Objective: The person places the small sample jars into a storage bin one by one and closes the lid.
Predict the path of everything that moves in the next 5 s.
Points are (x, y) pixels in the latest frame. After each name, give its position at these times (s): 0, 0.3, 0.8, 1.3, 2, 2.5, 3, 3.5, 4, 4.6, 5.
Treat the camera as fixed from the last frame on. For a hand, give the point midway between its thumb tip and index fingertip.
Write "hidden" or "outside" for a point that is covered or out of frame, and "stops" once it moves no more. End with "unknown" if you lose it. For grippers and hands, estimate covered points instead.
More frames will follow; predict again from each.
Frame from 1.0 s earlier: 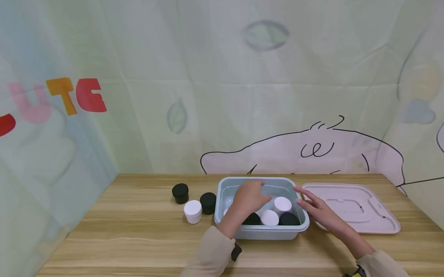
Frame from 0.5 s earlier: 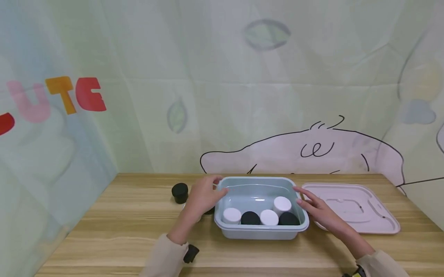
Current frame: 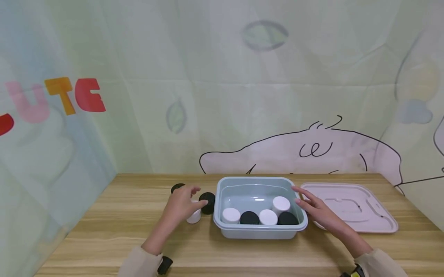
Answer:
small white jar: (194, 215) (194, 215) (193, 210) (191, 210) (197, 196) (220, 187) (248, 189) (264, 196) (265, 202) stops
left hand: (196, 195) (193, 202) (187, 206) (187, 205) (193, 191) (216, 185) (243, 185) (257, 192) (255, 203) (254, 201) (246, 192)

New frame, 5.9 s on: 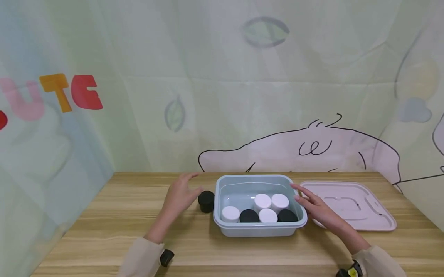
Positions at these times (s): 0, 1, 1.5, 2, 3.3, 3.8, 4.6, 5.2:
small black jar: (178, 192) (179, 192) (179, 192) (179, 191) (211, 180) (231, 184) (246, 195) (247, 199)
left hand: (193, 179) (173, 185) (172, 186) (172, 186) (204, 176) (225, 180) (239, 191) (240, 195)

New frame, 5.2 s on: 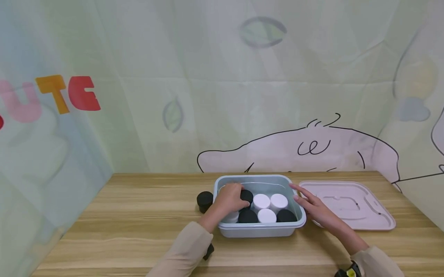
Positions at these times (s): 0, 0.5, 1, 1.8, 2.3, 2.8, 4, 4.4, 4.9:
small black jar: (205, 202) (205, 202) (205, 202) (205, 202) (205, 202) (205, 202) (195, 182) (203, 181) (219, 183)
left hand: (238, 195) (238, 198) (237, 191) (199, 183) (198, 194) (199, 197) (188, 177) (197, 175) (212, 178)

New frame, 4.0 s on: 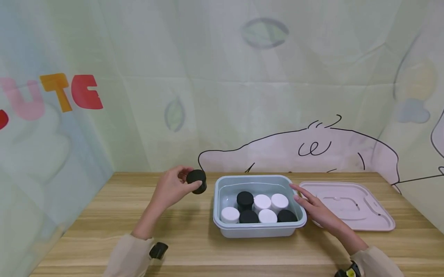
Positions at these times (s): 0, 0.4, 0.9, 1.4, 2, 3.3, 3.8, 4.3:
small black jar: (196, 182) (205, 180) (220, 182) (228, 188) (228, 193) (229, 197) stops
left hand: (190, 176) (198, 174) (214, 178) (222, 184) (222, 188) (220, 196) (222, 196) unknown

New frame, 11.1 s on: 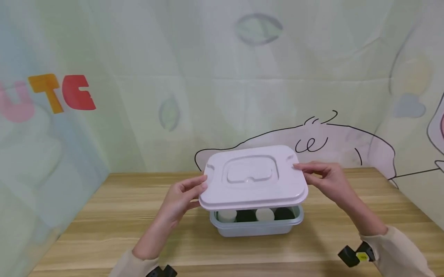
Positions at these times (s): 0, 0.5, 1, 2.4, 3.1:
pale pink plastic bin lid: (253, 177) (253, 183) (253, 188) (256, 197) hidden
left hand: (199, 181) (202, 189) (203, 190) (209, 197) unknown
right hand: (287, 169) (283, 172) (282, 177) (280, 186) unknown

